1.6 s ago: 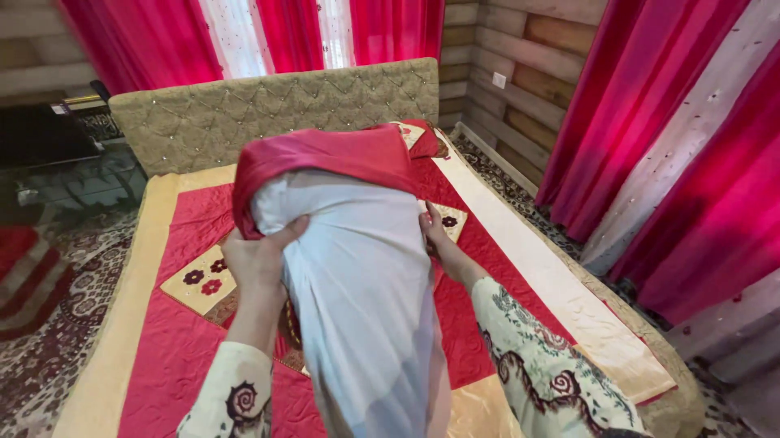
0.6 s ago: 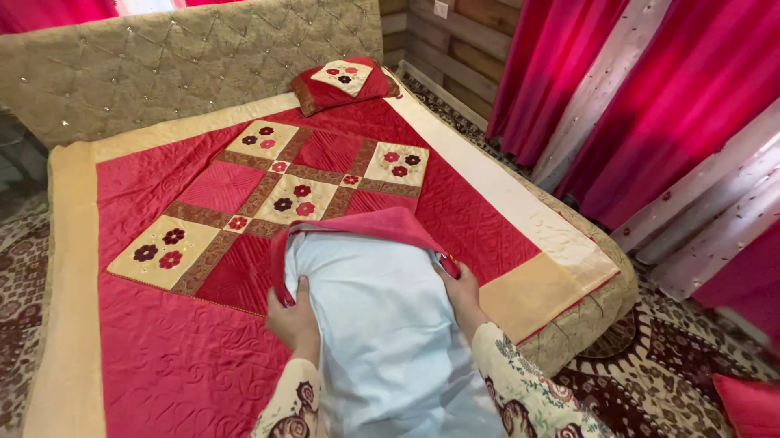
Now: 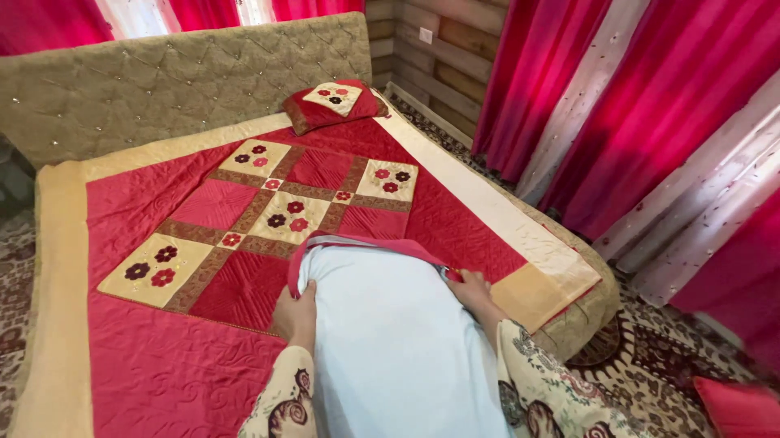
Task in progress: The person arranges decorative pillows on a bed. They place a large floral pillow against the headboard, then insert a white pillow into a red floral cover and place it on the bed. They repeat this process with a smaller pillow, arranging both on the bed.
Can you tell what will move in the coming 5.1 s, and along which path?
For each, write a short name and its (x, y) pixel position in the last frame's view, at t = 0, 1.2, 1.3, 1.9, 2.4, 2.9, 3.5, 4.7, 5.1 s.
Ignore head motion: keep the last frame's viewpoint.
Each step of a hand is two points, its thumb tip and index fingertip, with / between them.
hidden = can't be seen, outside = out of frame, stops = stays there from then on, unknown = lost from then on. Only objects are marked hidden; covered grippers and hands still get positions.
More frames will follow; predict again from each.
white pillow: (396, 341) (404, 343) (411, 355) (423, 371) (427, 362) (403, 330) (364, 273) (364, 302) (363, 288)
red floral pillow cover: (372, 246) (378, 255) (382, 267) (388, 285) (376, 271) (363, 257) (380, 322) (367, 363) (361, 350)
left hand: (313, 283)/(301, 292) (318, 277)/(310, 291) (333, 300)/(311, 312) (312, 368)/(309, 353) (313, 351)/(312, 349) (280, 288)/(275, 296) (273, 272)/(277, 274) (293, 345)/(291, 333) (329, 336)/(322, 338)
right hand: (446, 282)/(457, 273) (427, 271)/(435, 270) (445, 281)/(458, 283) (475, 299)/(481, 304) (447, 300)/(448, 289) (431, 251)/(434, 250) (435, 234)/(435, 225) (373, 302)/(360, 252) (376, 305)/(356, 262)

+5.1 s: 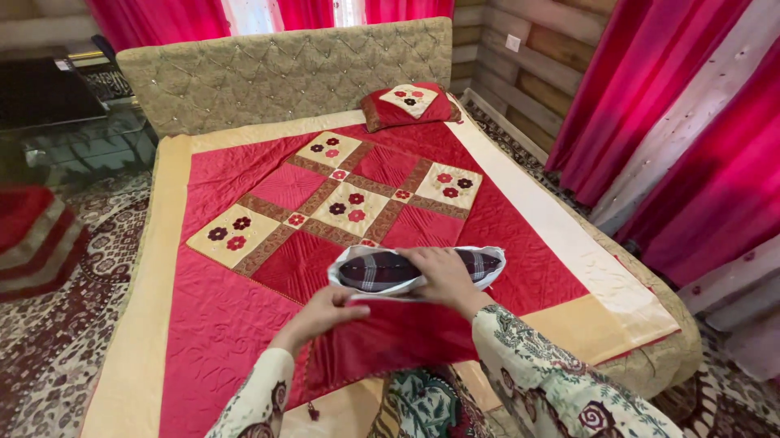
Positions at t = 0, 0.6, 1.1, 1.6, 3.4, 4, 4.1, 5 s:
white pillow: (402, 277) (447, 308) (425, 262) hidden hidden (391, 352) (394, 348) hidden
red floral pillow cover: (390, 335) (392, 324) (415, 309) (428, 328) (458, 360) (453, 376) (453, 378) (456, 357)
left hand: (364, 315)/(357, 315) (369, 260)/(359, 262) (373, 270)/(373, 275) (379, 290)/(361, 302) (490, 322)/(495, 316) (463, 330)/(477, 327) (463, 328)/(477, 325) (500, 281)/(498, 286)
right hand: (412, 296)/(400, 252) (419, 299)/(394, 291) (464, 255)/(469, 262) (453, 277)/(449, 273) unknown

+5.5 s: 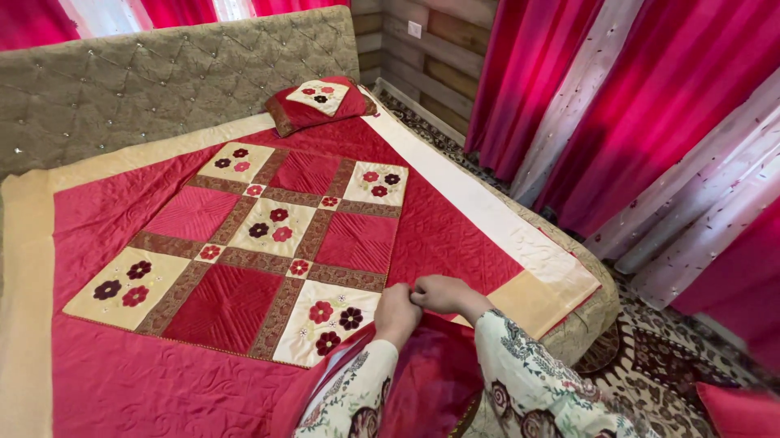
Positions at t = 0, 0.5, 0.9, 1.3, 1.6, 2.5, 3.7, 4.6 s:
red floral pillow cover: (414, 383) (403, 374) (407, 378) (385, 379) (387, 368) (389, 387) (395, 396) (395, 390)
left hand: (414, 303)/(413, 306) (390, 311)/(388, 316) (349, 333)/(344, 341) (297, 375)/(297, 383) (305, 365)/(304, 372) (319, 380)/(321, 374) (308, 383)/(311, 379) (335, 351)/(336, 352)
right hand: (410, 299)/(417, 301) (431, 311)/(429, 305) (461, 303)/(460, 298) (451, 297)/(449, 294) (443, 288)/(440, 286) (330, 375)/(327, 374) (353, 368)/(369, 364) (354, 359)/(372, 352)

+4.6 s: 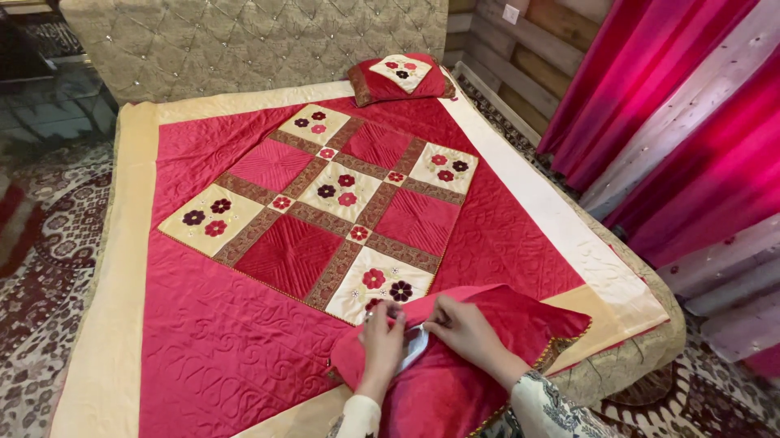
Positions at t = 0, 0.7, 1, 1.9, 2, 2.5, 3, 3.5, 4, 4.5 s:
red floral pillow cover: (457, 363) (449, 360) (449, 357) (448, 347) (449, 344) (451, 337) (454, 343) (449, 321) (448, 303) (417, 329)
left hand: (403, 314)/(402, 315) (413, 320)/(409, 326) (401, 316)/(401, 321) (347, 346)/(352, 350) (349, 344)/(354, 348) (354, 357)/(357, 358) (355, 357)/(357, 345) (355, 340)/(351, 325) (357, 255)/(361, 256) (387, 208)/(389, 197)
right hand: (424, 324)/(443, 322) (431, 319)/(415, 307) (429, 320)/(410, 303) (423, 297)/(416, 292) (399, 312)/(383, 300) (373, 319)/(377, 314) (404, 353)/(385, 325) (427, 319)/(416, 286) (444, 228)/(447, 220) (522, 210)/(514, 209)

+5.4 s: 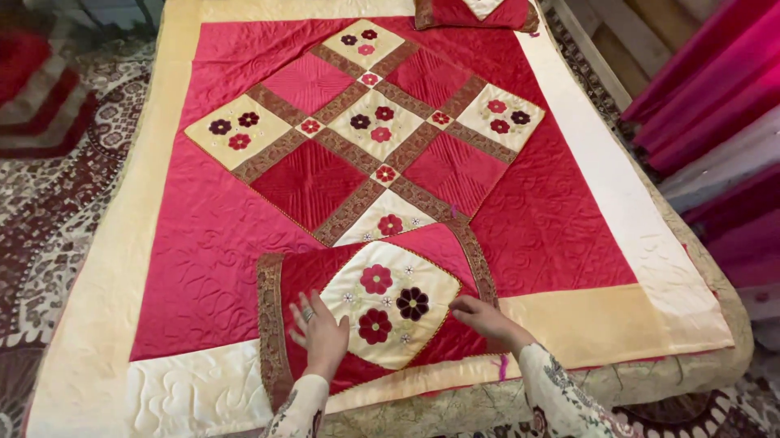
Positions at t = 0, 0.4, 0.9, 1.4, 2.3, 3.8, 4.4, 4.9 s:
red floral pillow cover: (384, 310) (380, 310) (386, 307) (386, 305) (311, 280) outside outside outside
left hand: (346, 320)/(313, 294) (362, 311)/(344, 285) (309, 319)/(299, 299) (281, 308)/(265, 323) (42, 311)/(49, 329) outside outside outside
right hand: (455, 313)/(451, 308) (402, 288)/(411, 267) (466, 293)/(474, 279) (477, 274)/(494, 281) (515, 179)/(517, 190) outside outside outside

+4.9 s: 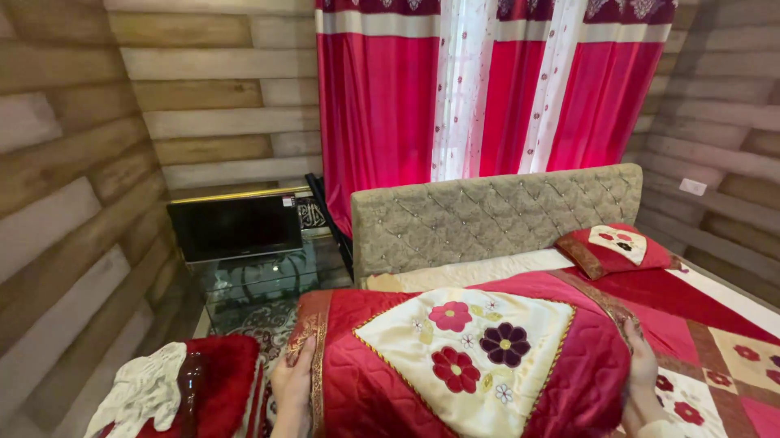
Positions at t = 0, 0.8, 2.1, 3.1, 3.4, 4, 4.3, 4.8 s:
red floral pillow cover: (469, 359) (435, 256) (435, 249) (472, 257) (465, 268) (464, 276) (462, 278) (460, 269)
left hand: (310, 338)/(308, 341) (345, 235)/(346, 240) (364, 242)/(363, 246) (412, 259)/(411, 264) (411, 269)/(399, 271) (422, 276)/(403, 281) (429, 294)/(406, 292) (424, 292)/(414, 273)
right hand: (623, 328)/(612, 330) (526, 241)/(521, 240) (505, 219)/(507, 219) (526, 228)/(524, 229) (518, 241)/(525, 244) (491, 284)/(492, 280) (489, 285)/(501, 284) (476, 271)/(482, 263)

